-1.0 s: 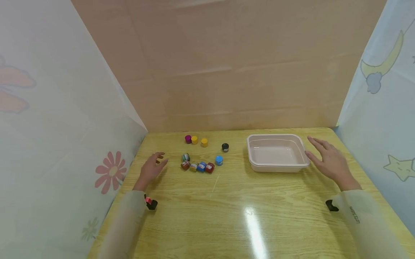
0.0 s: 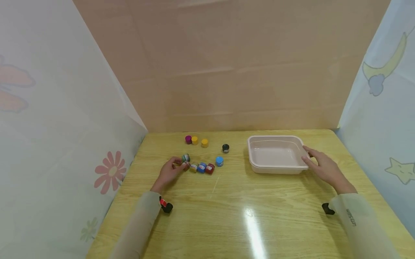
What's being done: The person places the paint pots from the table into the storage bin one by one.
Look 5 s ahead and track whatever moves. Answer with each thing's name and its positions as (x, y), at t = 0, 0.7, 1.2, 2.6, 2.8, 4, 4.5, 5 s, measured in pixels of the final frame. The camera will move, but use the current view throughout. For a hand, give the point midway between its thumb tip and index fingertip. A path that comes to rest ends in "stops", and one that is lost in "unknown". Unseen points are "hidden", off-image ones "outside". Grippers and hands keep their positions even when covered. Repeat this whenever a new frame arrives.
brown paint pot: (185, 165) (185, 165) (185, 166) (183, 161) (187, 159) (209, 153) (218, 149) (228, 147)
left hand: (186, 164) (187, 166) (187, 167) (185, 159) (190, 158) (212, 153) (222, 149) (233, 146)
right hand: (309, 153) (309, 153) (309, 153) (309, 153) (309, 153) (308, 154) (304, 153) (301, 153)

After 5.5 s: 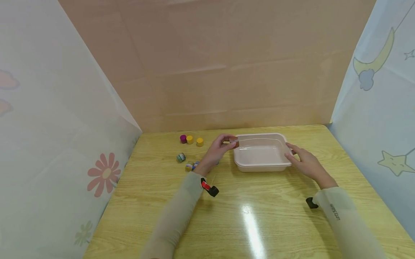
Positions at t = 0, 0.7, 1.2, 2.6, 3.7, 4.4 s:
brown paint pot: (233, 142) (247, 139) (260, 136) (268, 148) stops
left hand: (239, 140) (253, 138) (267, 136) (274, 148) stops

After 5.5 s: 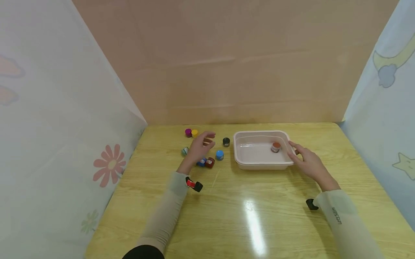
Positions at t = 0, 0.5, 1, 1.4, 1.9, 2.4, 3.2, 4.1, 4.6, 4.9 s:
ochre yellow paint pot: (193, 162) (193, 162) (194, 160) (193, 161) (193, 161) (193, 160) (200, 156) (205, 153) (209, 153) (211, 151)
left hand: (219, 139) (198, 150) (199, 157) (198, 159) (199, 159) (199, 158) (205, 154) (211, 150) (213, 151) (215, 151)

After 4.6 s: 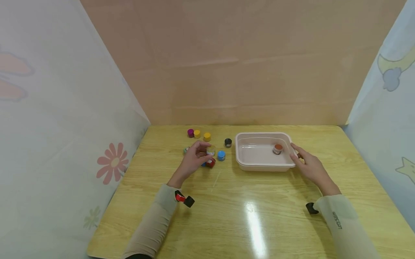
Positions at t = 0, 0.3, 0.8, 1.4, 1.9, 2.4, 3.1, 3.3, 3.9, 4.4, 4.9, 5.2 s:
ochre yellow paint pot: (211, 153) (213, 151) (222, 149) (245, 145) (262, 145) (273, 146) (280, 149) (282, 151) (279, 155) stops
left hand: (214, 152) (216, 151) (226, 147) (250, 145) (269, 144) (282, 145) (290, 150) (291, 151) (288, 156) stops

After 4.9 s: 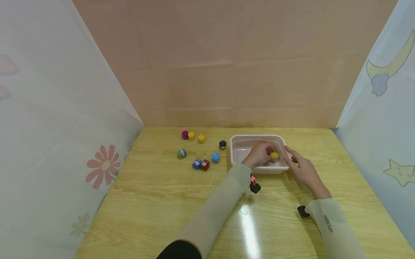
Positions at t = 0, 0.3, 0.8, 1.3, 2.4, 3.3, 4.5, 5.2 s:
green paint pot: (182, 154) (182, 154) (182, 154) (182, 154) hidden (182, 153) (181, 153) (189, 148)
left hand: (281, 157) (281, 157) (278, 154) (265, 145) (196, 146) (183, 153) (184, 153) (192, 147)

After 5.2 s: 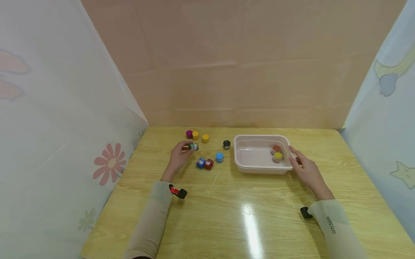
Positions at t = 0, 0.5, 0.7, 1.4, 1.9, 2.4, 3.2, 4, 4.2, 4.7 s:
green paint pot: (193, 147) (202, 145) (208, 144) (235, 146) (254, 150) (270, 154) (277, 159) (280, 162) stops
left hand: (196, 146) (205, 144) (211, 143) (241, 145) (261, 149) (279, 155) (287, 160) (289, 164) stops

